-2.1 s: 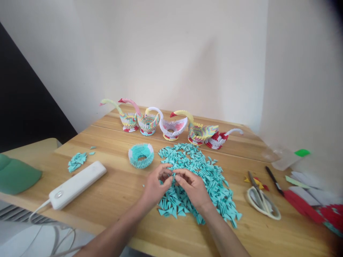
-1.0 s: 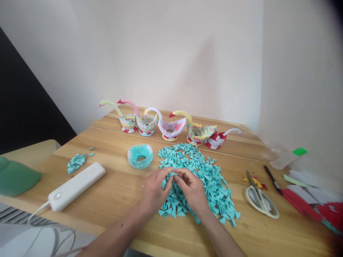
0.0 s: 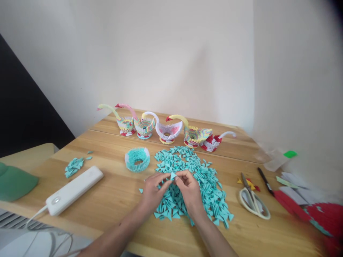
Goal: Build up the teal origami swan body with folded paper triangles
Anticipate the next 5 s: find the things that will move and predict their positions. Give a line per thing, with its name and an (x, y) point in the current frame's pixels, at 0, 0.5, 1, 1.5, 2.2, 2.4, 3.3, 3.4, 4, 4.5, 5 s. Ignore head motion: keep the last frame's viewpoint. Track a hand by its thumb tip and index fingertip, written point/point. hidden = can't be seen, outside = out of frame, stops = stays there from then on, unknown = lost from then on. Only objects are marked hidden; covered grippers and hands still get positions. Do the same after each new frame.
teal origami swan body: (137, 159) (137, 159) (137, 159) (137, 159) (137, 159) (137, 159) (137, 159) (137, 159) (137, 159) (142, 152) (157, 161)
teal folded paper triangle: (173, 176) (168, 177) (169, 177) (170, 178) (171, 177) (170, 177) (171, 179) (169, 178) (159, 164) (156, 153) (172, 162)
left hand: (171, 180)/(172, 177) (167, 175)/(166, 180) (170, 177)/(168, 179) (169, 178)/(167, 183) (168, 179)/(168, 186) (171, 179)/(167, 179) (169, 181)/(169, 179) (169, 181)/(169, 178) (131, 174)/(123, 160) (139, 164)/(131, 144) (156, 175)/(148, 149)
right hand: (175, 176)/(176, 176) (170, 178)/(167, 174) (171, 175)/(170, 177) (172, 176)/(171, 179) (173, 175)/(173, 179) (171, 176)/(171, 178) (172, 178)/(170, 179) (173, 177)/(172, 179) (161, 161)/(160, 163) (157, 150)/(156, 152) (176, 163)/(173, 161)

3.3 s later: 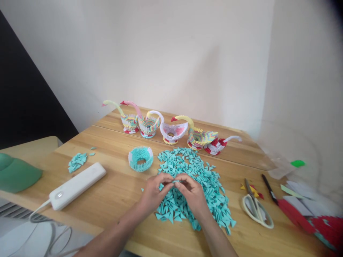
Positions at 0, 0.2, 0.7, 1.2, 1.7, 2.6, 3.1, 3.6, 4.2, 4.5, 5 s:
teal origami swan body: (141, 159) (141, 159) (141, 159) (146, 152) (161, 162) (161, 165) (160, 166) (159, 165) stops
teal folded paper triangle: (175, 181) (173, 181) (164, 166) (161, 154) (178, 165) (173, 170) (173, 169) (170, 169) (170, 170) (169, 170) hidden
left hand: (172, 183)/(172, 182) (173, 184)/(173, 180) (133, 173)/(125, 158) (143, 164)/(135, 144) (160, 177)/(152, 150) (163, 180)/(154, 152) (162, 180)/(153, 151) (160, 178)/(152, 151) stops
right hand: (176, 181)/(174, 181) (177, 180)/(175, 182) (166, 163)/(165, 165) (162, 152)/(160, 153) (182, 166)/(178, 164) (174, 169)/(174, 170) (175, 168)/(175, 170) (171, 169)/(172, 170) (170, 169)/(171, 170) (170, 170)/(171, 170) (167, 168)/(168, 156)

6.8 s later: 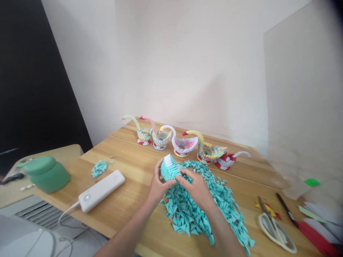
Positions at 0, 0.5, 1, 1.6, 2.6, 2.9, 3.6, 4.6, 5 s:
teal origami swan body: (171, 169) (172, 169) (171, 167) (171, 168) (170, 169) (170, 169) (159, 161) (170, 167) (171, 168)
teal folded paper triangle: hidden hidden hidden hidden hidden hidden (173, 174) (188, 169) (185, 170)
left hand: (175, 180)/(163, 160) (172, 175)/(163, 160) (171, 175)/(162, 159) (172, 175)/(163, 160) (169, 171)/(161, 159) (169, 172)/(162, 159) (154, 162)/(147, 155) (169, 172)/(160, 158) (170, 173)/(161, 159)
right hand: (177, 176)/(176, 173) (178, 175)/(177, 174) (180, 175)/(179, 175) (183, 172)/(181, 172) (180, 168)/(178, 165) (181, 167)/(181, 168) (175, 175)/(171, 175) (190, 166)/(188, 168) (187, 168)/(187, 170)

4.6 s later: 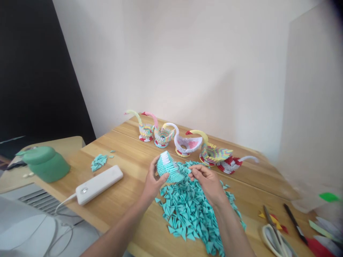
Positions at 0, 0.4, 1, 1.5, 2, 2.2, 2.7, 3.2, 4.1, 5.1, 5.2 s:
teal origami swan body: (169, 167) (170, 168) (172, 169) (172, 172) (170, 170) (170, 170) (171, 169) (166, 165) (156, 159) (164, 165) (162, 165)
teal folded paper triangle: (189, 171) (185, 171) (185, 174) (182, 175) hidden hidden hidden hidden hidden hidden hidden
teal folded paper triangle: hidden hidden hidden hidden hidden hidden hidden hidden hidden (186, 169) (180, 172)
left hand: (168, 172)/(160, 157) (169, 173)/(161, 158) (170, 175)/(163, 159) (170, 175)/(165, 160) (170, 174)/(163, 158) (169, 173)/(162, 158) (173, 178)/(162, 158) (168, 172)/(158, 155) (155, 162)/(145, 151) (152, 163)/(163, 158) (148, 161)/(163, 159)
right hand: (191, 168)/(188, 169) (187, 169)/(187, 171) (186, 173)/(187, 173) (184, 175)/(186, 174) (183, 174)/(179, 169) (179, 174)/(178, 175) (179, 174)/(180, 177) (184, 169)/(179, 166) (169, 175)/(166, 177) (186, 170)/(182, 166) (181, 174)/(176, 171)

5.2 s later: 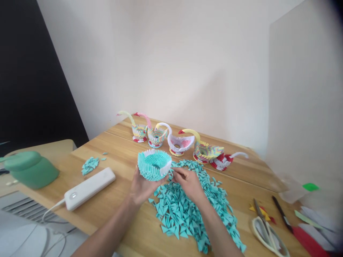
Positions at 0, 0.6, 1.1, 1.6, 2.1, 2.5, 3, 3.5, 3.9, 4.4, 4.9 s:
teal origami swan body: (154, 165) (153, 164) (162, 167) (164, 169) (164, 170) (165, 170) (164, 169) (165, 171) stops
teal folded paper triangle: (172, 171) (167, 175) (180, 170) (177, 175) (175, 176) (174, 177) hidden hidden hidden hidden hidden
left hand: (140, 162)/(155, 159) (137, 161)/(153, 158) (159, 177)/(152, 155) (163, 181)/(156, 157) stops
right hand: (173, 172)/(168, 170) (167, 175)/(164, 176) (182, 170)/(180, 168) (177, 175)/(179, 174) (176, 176)/(178, 175) (175, 176)/(177, 175) (176, 170)/(173, 165) (173, 169)/(172, 176) (174, 168)/(173, 173) (178, 168)/(178, 173) (174, 171)/(175, 176)

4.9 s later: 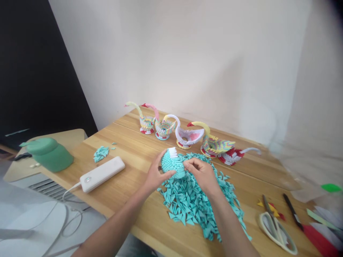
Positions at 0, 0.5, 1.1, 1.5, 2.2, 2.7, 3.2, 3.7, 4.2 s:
teal origami swan body: (174, 163) (168, 161) (166, 160) (166, 161) (167, 161) (168, 161) (165, 161) (170, 159) (170, 159)
left hand: (175, 171)/(166, 150) (170, 165)/(162, 149) (167, 162)/(159, 148) (168, 163)/(160, 148) (169, 164)/(161, 149) stops
right hand: (184, 163)/(185, 168) (180, 165)/(178, 168) (180, 162)/(179, 165) (179, 162)/(178, 165) (181, 161)/(179, 164) (180, 162)/(179, 165) (178, 163)/(176, 165) (181, 162)/(179, 162) (178, 163)/(176, 162)

